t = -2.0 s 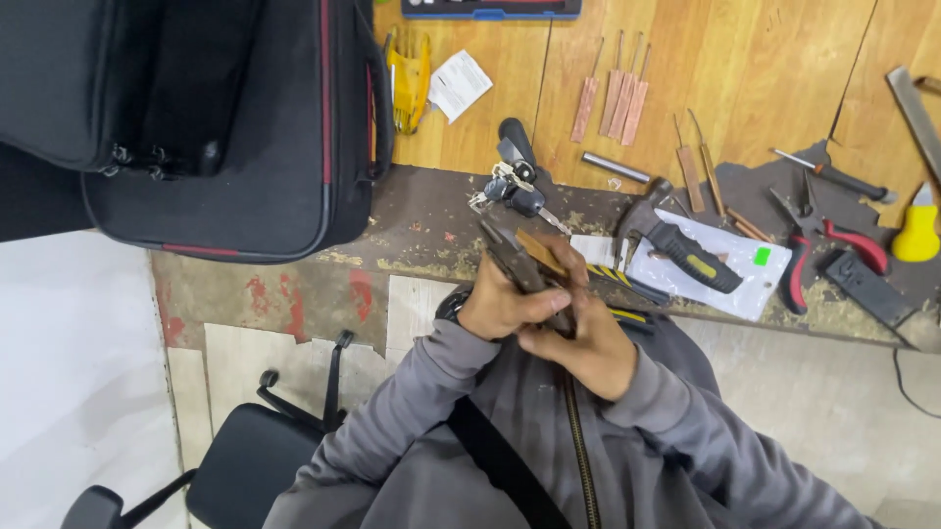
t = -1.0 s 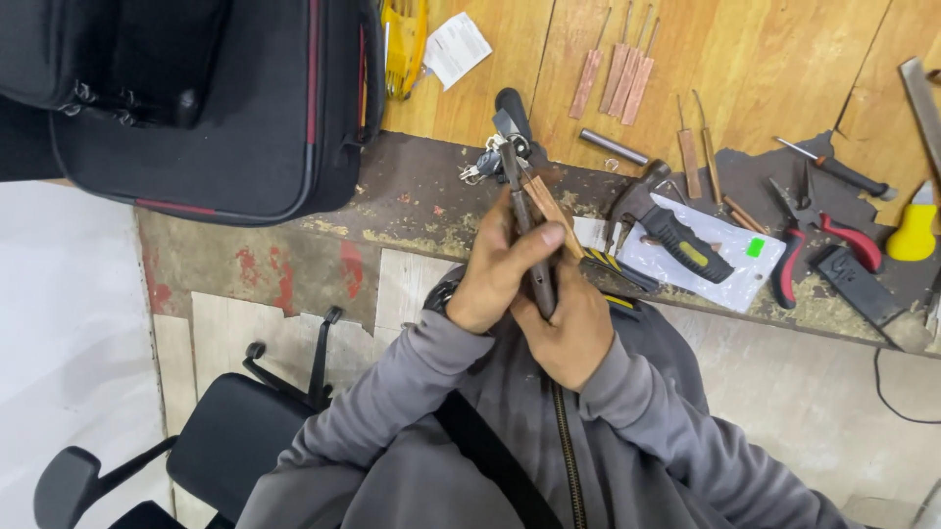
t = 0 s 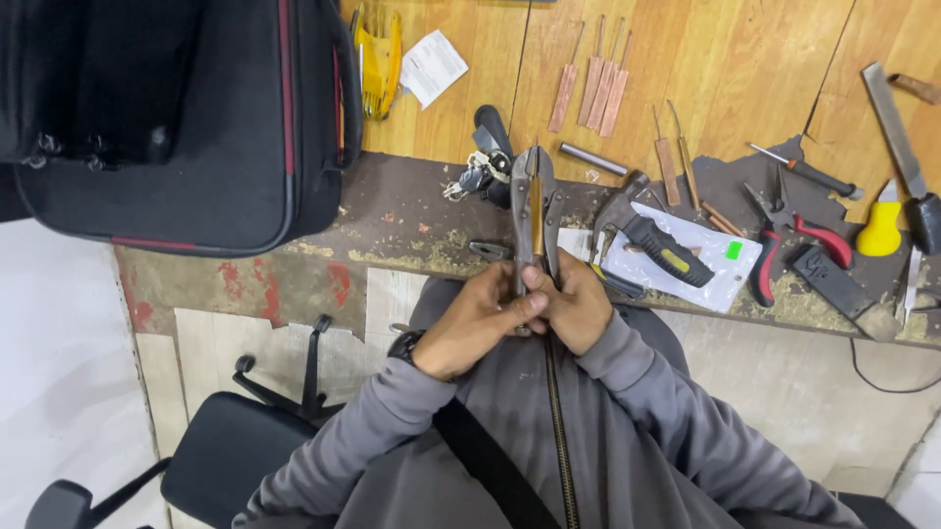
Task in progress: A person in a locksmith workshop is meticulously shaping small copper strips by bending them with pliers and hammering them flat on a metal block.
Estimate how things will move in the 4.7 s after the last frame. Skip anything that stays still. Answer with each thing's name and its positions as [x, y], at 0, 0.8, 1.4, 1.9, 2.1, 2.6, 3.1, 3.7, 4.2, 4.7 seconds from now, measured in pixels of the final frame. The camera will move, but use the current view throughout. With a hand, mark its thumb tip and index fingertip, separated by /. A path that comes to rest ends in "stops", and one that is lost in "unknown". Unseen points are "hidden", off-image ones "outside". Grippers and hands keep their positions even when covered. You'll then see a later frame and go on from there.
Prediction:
metal locking pliers: [529, 228] [533, 243] [536, 267] [531, 220] [528, 221] [510, 210] [520, 203] [508, 241] [475, 140] [461, 142]
copper-handled pick: [537, 213] [540, 239] [560, 262] [523, 215] [514, 207] [499, 199] [520, 194] [559, 234] [551, 273] [545, 261]
left hand: [546, 294]/[539, 281] [547, 296]/[542, 253] [532, 308]/[541, 289] [535, 250]/[539, 268] [538, 235]/[533, 264] [513, 242]/[521, 235] [518, 294]/[525, 209] [521, 325]/[530, 231] [522, 226]/[523, 148] [540, 211]/[448, 74]
right hand: [523, 264]/[526, 283] [607, 244]/[530, 247] [533, 288]/[567, 244] [545, 254]/[527, 277] [548, 247]/[531, 289] [549, 238]/[577, 220] [547, 243]/[566, 223] [559, 236]/[553, 241] [546, 275]/[536, 324] [534, 264]/[520, 324]

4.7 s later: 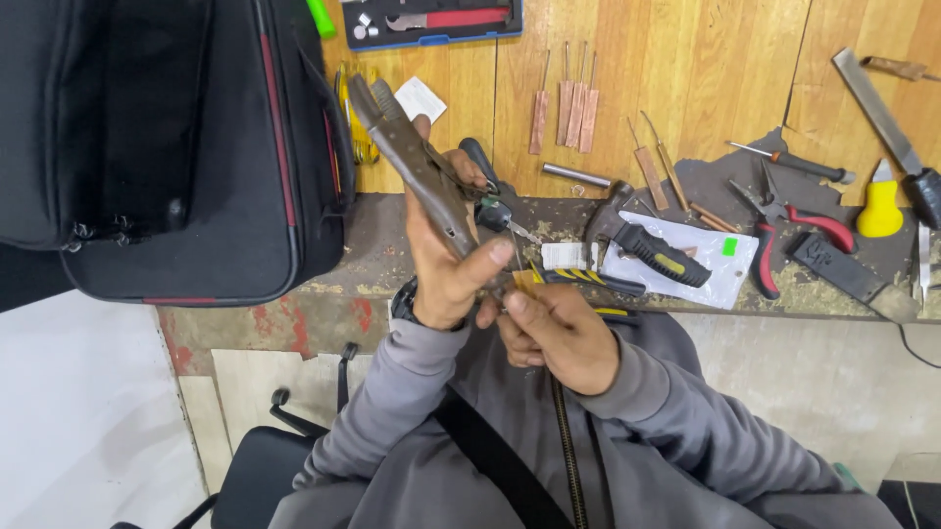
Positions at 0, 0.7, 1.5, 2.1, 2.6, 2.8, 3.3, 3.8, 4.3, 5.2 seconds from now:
metal locking pliers: [434, 184] [437, 188] [520, 283] [520, 284] [521, 286] [520, 286] [513, 261] [535, 230] [528, 246] [532, 254]
copper-handled pick: [526, 282] [543, 275] [541, 265] [545, 270] [546, 267] [546, 267] [538, 236] [558, 208] [549, 227] [564, 234]
left hand: [512, 239]/[415, 124] [491, 230]/[427, 126] [550, 320]/[520, 215] [548, 323]/[520, 224] [546, 325]/[520, 231] [542, 319]/[520, 228] [542, 281]/[512, 195] [558, 264]/[521, 173] [572, 278]/[556, 239] [597, 287]/[559, 229]
right hand: [515, 286]/[509, 343] [542, 288]/[531, 276] [542, 255]/[539, 245] [541, 254]/[536, 248] [537, 253]/[535, 250] [540, 249]/[539, 246] [538, 282]/[541, 246] [496, 329]/[510, 291] [507, 336]/[527, 271] [549, 256]/[564, 251]

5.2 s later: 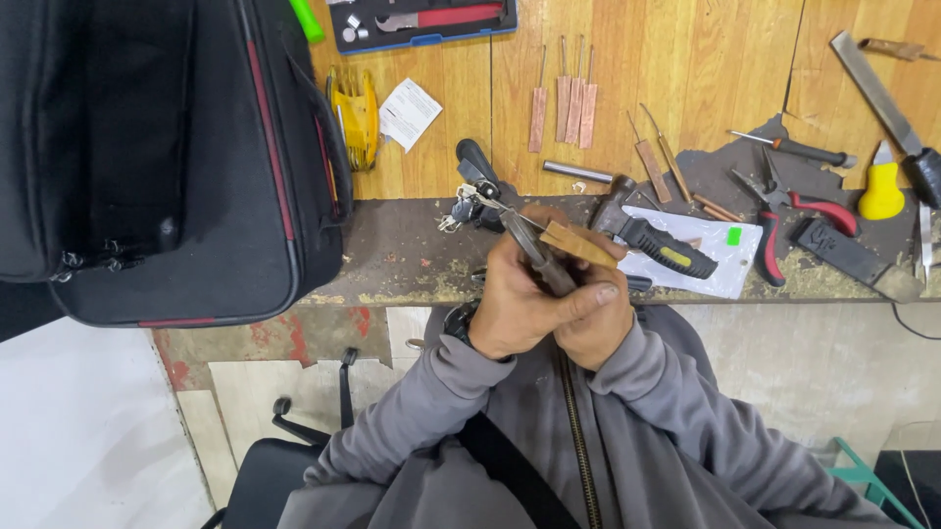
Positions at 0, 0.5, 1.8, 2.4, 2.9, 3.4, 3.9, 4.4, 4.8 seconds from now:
metal locking pliers: [541, 262] [509, 240] [524, 268] [490, 265] [453, 270] [443, 318] [442, 302] [419, 311] [451, 318]
copper-handled pick: [576, 242] [526, 212] [540, 244] [512, 241] [469, 289] [459, 348] [458, 322] [434, 315] hidden
yellow and black pliers: [567, 312] [567, 312] [567, 312] [567, 312] [567, 312] [567, 312] [504, 341] [470, 364] [460, 365]
left hand: [613, 295]/[570, 237] [560, 245]/[545, 206] [504, 239]/[548, 233] [479, 210]/[517, 253] [476, 253]/[497, 253] [452, 321]/[475, 289] [464, 311]/[452, 254] [434, 324]/[432, 259] [463, 335]/[458, 265]
right hand: [558, 261]/[571, 255] [513, 322]/[534, 283] [539, 257]/[554, 267] [544, 260]/[543, 238] [641, 243]/[650, 224] [709, 222]/[721, 213] [564, 314]/[564, 290] [587, 334]/[584, 308] [607, 319]/[590, 287]

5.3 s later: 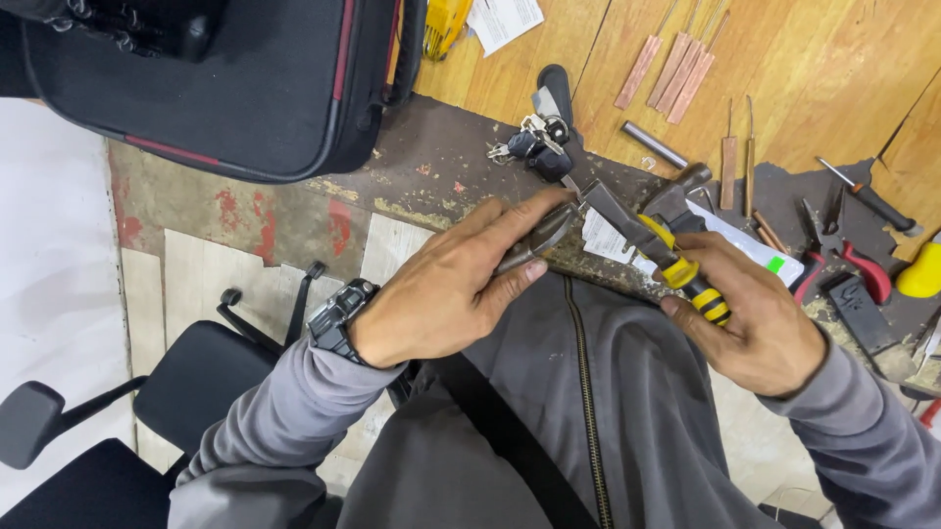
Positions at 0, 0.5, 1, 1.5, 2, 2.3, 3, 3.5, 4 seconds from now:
metal locking pliers: [535, 240] [543, 253] [538, 261] [539, 261] [542, 254] [541, 256] [521, 236] [500, 247] [561, 228]
copper-handled pick: hidden hidden hidden hidden hidden hidden [534, 270] [511, 262] [571, 266]
yellow and black pliers: [662, 256] [655, 280] [653, 300] [649, 308] [648, 303] [646, 305] [667, 274] [733, 200] [741, 234]
left hand: [541, 265]/[563, 186] [544, 278]/[571, 207] [543, 282]/[572, 221] [544, 280]/[574, 225] [551, 275]/[576, 218] [548, 275]/[573, 220] [547, 252]/[594, 199] [522, 229]/[581, 199] [590, 242]/[611, 173]
right hand: [666, 305]/[670, 266] [669, 327]/[651, 293] [676, 362]/[658, 352] [667, 391]/[656, 380] [681, 399]/[628, 362] [687, 411]/[632, 370] [685, 365]/[612, 306] [702, 246]/[773, 178] [701, 298]/[720, 297]

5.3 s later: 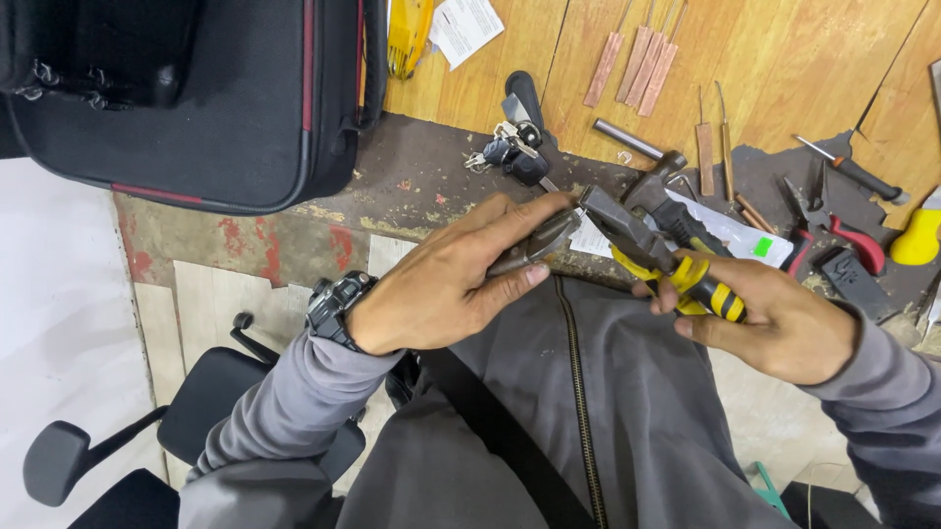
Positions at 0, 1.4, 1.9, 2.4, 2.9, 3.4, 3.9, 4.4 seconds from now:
metal locking pliers: [529, 245] [520, 279] [516, 255] [567, 205] [593, 194] [613, 193] [533, 198] [405, 186]
copper-handled pick: hidden hidden hidden [571, 208] [575, 194] [588, 182] [435, 94] [435, 94]
yellow and black pliers: [665, 264] [643, 321] [635, 301] [740, 169] stops
left hand: [540, 270]/[564, 192] [515, 285]/[554, 241] [528, 276]/[552, 218] [575, 162]/[611, 157] [593, 282]/[583, 234] [603, 254]/[581, 248] [494, 244]/[488, 274] [380, 207]/[362, 190]
right hand: [680, 325]/[666, 312] [656, 363]/[641, 366] [646, 362]/[601, 323] [645, 225]/[690, 178] [578, 239]/[573, 235] [588, 231]/[583, 228] [557, 288]/[555, 263] [561, 77]/[564, 63]

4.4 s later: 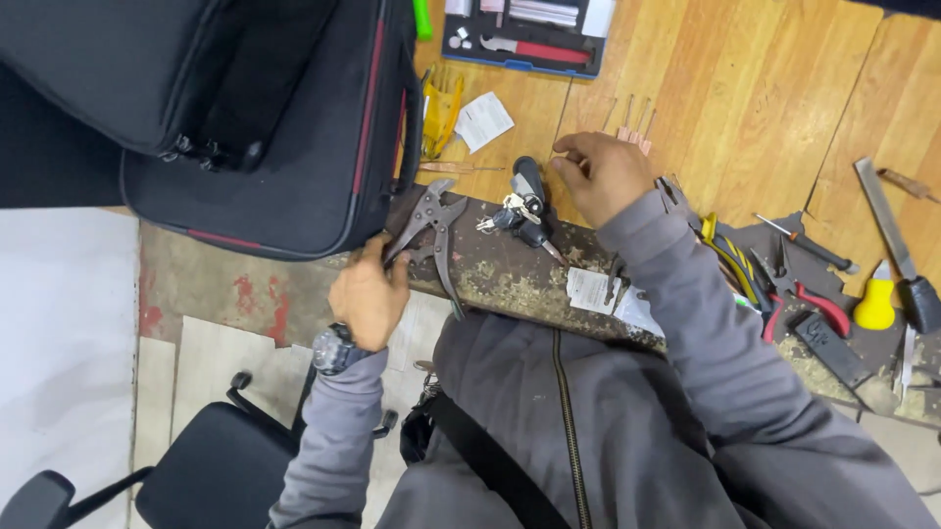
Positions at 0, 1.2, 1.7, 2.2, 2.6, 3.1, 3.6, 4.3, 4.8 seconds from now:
copper-handled pick: [445, 168] [620, 232] [612, 242] [612, 250] [610, 259] [602, 262] [572, 258] [592, 253] [577, 248]
left hand: [403, 257]/[388, 242] [664, 218]/[651, 201] [653, 216]/[648, 202] [645, 227]/[645, 211] [646, 237]/[648, 219] [639, 238]/[647, 225] [604, 246]/[623, 236] [605, 250]/[630, 235] [606, 254]/[622, 223]
right hand: [557, 159]/[559, 149] [665, 207]/[657, 195] [657, 211]/[651, 202] [652, 220]/[649, 210] [654, 236]/[656, 222] [647, 241]/[655, 226] [663, 227]/[671, 200] [657, 228]/[657, 214] [654, 229]/[657, 207]

